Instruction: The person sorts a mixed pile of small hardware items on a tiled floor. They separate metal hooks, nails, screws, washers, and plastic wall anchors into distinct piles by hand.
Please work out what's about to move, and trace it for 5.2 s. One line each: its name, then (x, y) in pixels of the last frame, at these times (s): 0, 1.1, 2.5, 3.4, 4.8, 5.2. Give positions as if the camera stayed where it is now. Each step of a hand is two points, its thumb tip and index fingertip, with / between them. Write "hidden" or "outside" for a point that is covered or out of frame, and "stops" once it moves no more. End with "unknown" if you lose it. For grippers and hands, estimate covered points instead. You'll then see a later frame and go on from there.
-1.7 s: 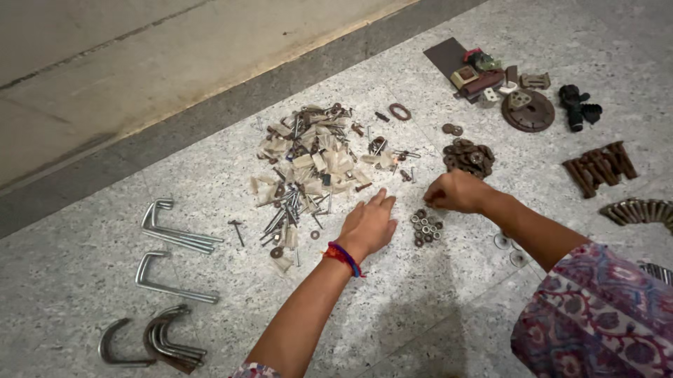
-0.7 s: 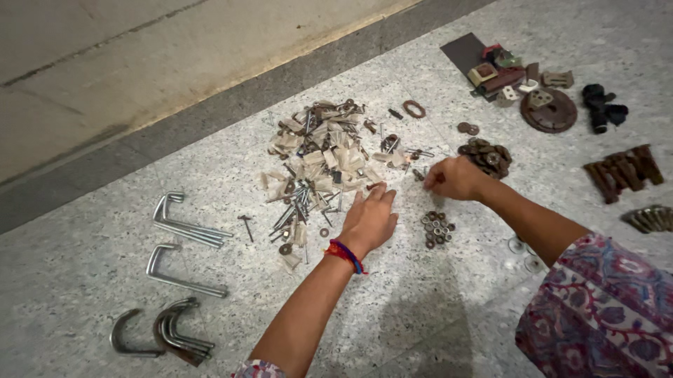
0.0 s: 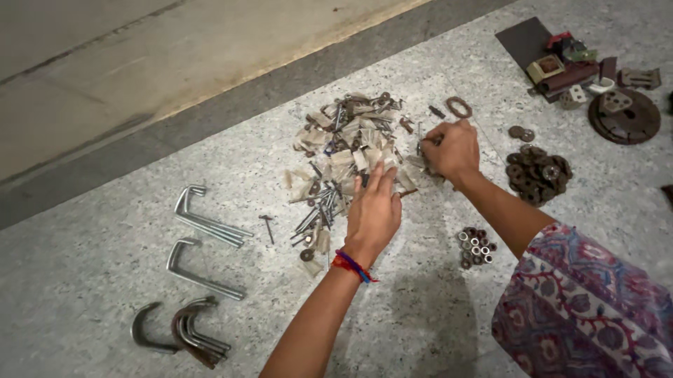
small metal hex nut: (432, 142) (481, 231) hidden hidden hidden hidden
left hand: (397, 195)/(392, 168) (446, 231)/(448, 200) (343, 218)/(323, 191) (345, 213)/(331, 186) (339, 221)/(326, 191) (334, 219)/(320, 189)
right hand: (425, 144)/(430, 139) (486, 232)/(480, 228) (368, 206)/(364, 196) (354, 182)/(366, 169) (351, 172)/(363, 170) (379, 179)/(387, 170)

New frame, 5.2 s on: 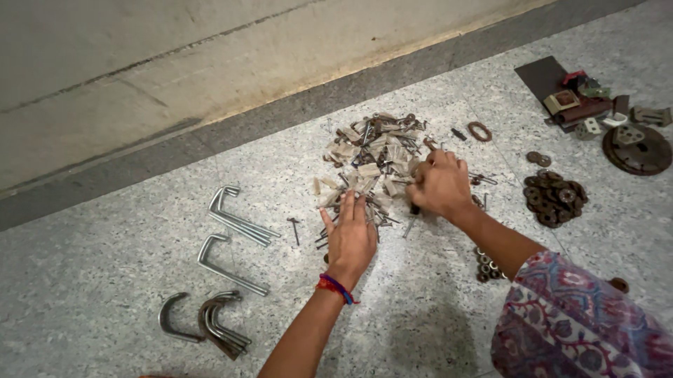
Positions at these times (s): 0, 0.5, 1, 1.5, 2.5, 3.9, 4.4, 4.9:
small metal hex nut: hidden hidden hidden hidden (428, 185) (490, 220) (495, 244) hidden
left hand: (371, 224)/(360, 196) (374, 225)/(365, 197) (375, 227)/(368, 199) (376, 224)/(369, 196) (381, 226)/(374, 199) (417, 231)/(424, 203) (445, 252)/(464, 227) (430, 240)/(430, 211)
right hand: (415, 190)/(423, 184) (411, 184)/(420, 176) (411, 171)/(423, 173) (417, 176)/(428, 175) (423, 193)/(430, 190) (489, 228)/(490, 217) (508, 247)/(497, 239) (489, 236)/(483, 228)

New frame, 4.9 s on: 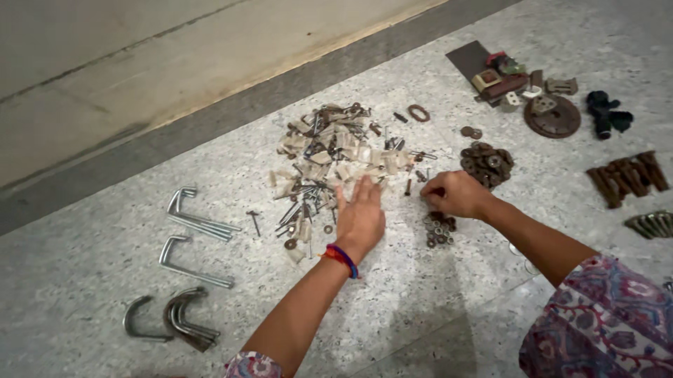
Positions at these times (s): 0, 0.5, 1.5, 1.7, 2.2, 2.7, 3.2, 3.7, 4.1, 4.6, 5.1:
small metal hex nut: hidden hidden (297, 191) (329, 192) (441, 207) hidden hidden hidden hidden hidden hidden
small rusty hex nut: hidden hidden hidden hidden hidden hidden hidden hidden hidden (303, 198) (324, 192)
left hand: (378, 212)/(375, 185) (308, 214)/(295, 192) (292, 220)/(276, 201) (305, 217)/(289, 194) (389, 217)/(391, 192) (403, 232)/(409, 213) (339, 225)/(335, 202) (324, 230)/(312, 205) (337, 223)/(323, 204) (276, 222)/(270, 209) (283, 216)/(274, 202)
right hand: (430, 201)/(425, 194) (338, 210)/(325, 199) (299, 197)/(302, 190) (331, 191)/(332, 187) (443, 206)/(444, 204) (455, 211)/(449, 206) (367, 206)/(357, 196) (329, 211)/(327, 205) (322, 201)/(316, 192) (304, 206)/(305, 198) (327, 200)/(325, 188)

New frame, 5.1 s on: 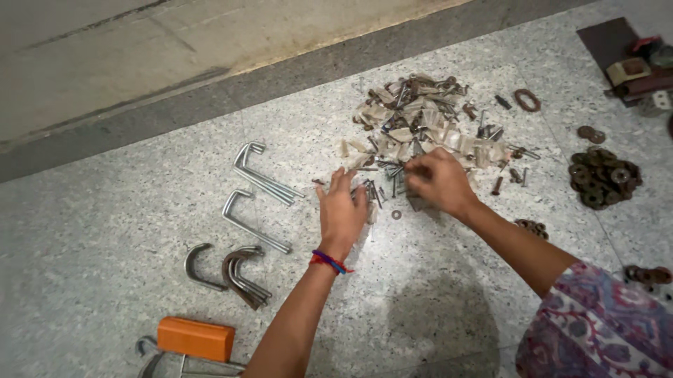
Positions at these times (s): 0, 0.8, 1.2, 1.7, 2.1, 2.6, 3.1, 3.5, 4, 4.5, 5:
small rusty hex nut: (407, 171) (538, 215) (544, 233) (543, 235) hidden hidden hidden hidden hidden hidden hidden
small rusty hex nut: hidden hidden hidden hidden hidden hidden hidden hidden hidden (371, 149) (491, 193)
left hand: (361, 187)/(353, 171) (495, 229)/(503, 209) (500, 233)/(509, 214) (487, 229)/(496, 211) (449, 201)/(454, 173) (378, 175)/(370, 145) (356, 164)/(344, 139) (352, 161)/(344, 135) (331, 161)/(324, 133) (336, 174)/(333, 152) (474, 215)/(483, 192)
right hand: (411, 180)/(410, 168) (542, 217)/(547, 208) (552, 232)/(553, 228) (562, 232)/(556, 230) (510, 204)/(509, 189) (384, 143)/(384, 120) (364, 121)/(360, 115) (362, 134)/(365, 124) (369, 151)/(364, 142) (374, 159)/(373, 152) (494, 204)/(493, 193)

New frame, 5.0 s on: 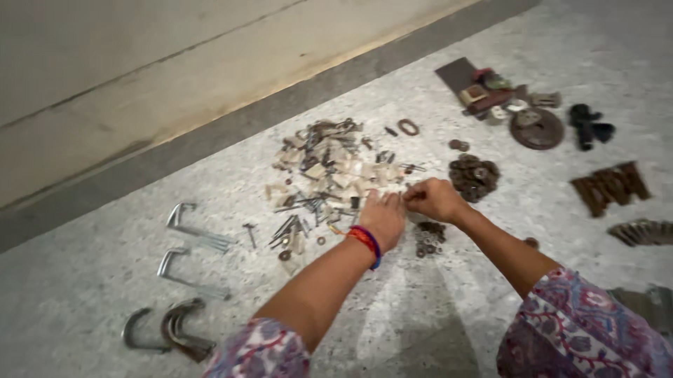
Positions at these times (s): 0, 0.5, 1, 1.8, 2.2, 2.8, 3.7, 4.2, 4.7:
small rusty hex nut: (406, 197) (451, 225) hidden hidden hidden hidden hidden hidden hidden
small dark hex nut: (271, 177) (271, 177) (271, 177) (271, 177) (280, 177) (332, 167) (457, 232) (456, 233) hidden
left hand: (395, 219)/(399, 197) (429, 229)/(427, 222) (421, 220)/(415, 219) (296, 196)/(289, 178) (296, 200)/(286, 181) (333, 180)/(331, 160) (427, 227)/(444, 211) (407, 223)/(418, 211) (358, 182)/(357, 165)
right hand: (410, 206)/(408, 197) (459, 229)/(452, 221) (447, 209)/(446, 204) (304, 185)/(296, 178) (294, 179)/(294, 175) (340, 171)/(338, 160) (462, 234)/(460, 228) (462, 230)/(460, 225) (384, 196)/(382, 189)

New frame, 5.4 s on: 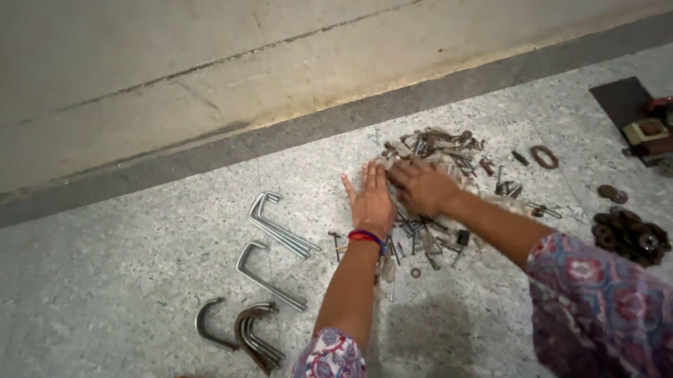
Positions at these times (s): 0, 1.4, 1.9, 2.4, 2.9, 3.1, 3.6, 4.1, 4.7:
shiny silver hex nut: hidden (363, 155) (366, 155) (440, 183) (538, 243) (575, 267) (605, 315) (599, 319) (597, 317)
small dark hex nut: hidden (358, 159) (361, 160) (430, 190) (524, 238) (551, 262) (584, 300) (580, 304) hidden
left hand: (382, 196)/(378, 164) (361, 169)/(351, 158) (366, 162)/(355, 158) (437, 200)/(425, 188) (529, 244)/(515, 234) (553, 270)/(543, 261) (578, 302)/(572, 298) (565, 296)/(570, 300) (558, 303)/(560, 298)
right hand: (399, 195)/(392, 168) (374, 153)/(363, 145) (378, 159)/(370, 147) (446, 190)/(456, 152) (540, 246)/(567, 211) (579, 272)/(607, 235) (612, 320)/(636, 276) (618, 329)/(634, 280) (614, 324)/(640, 277)

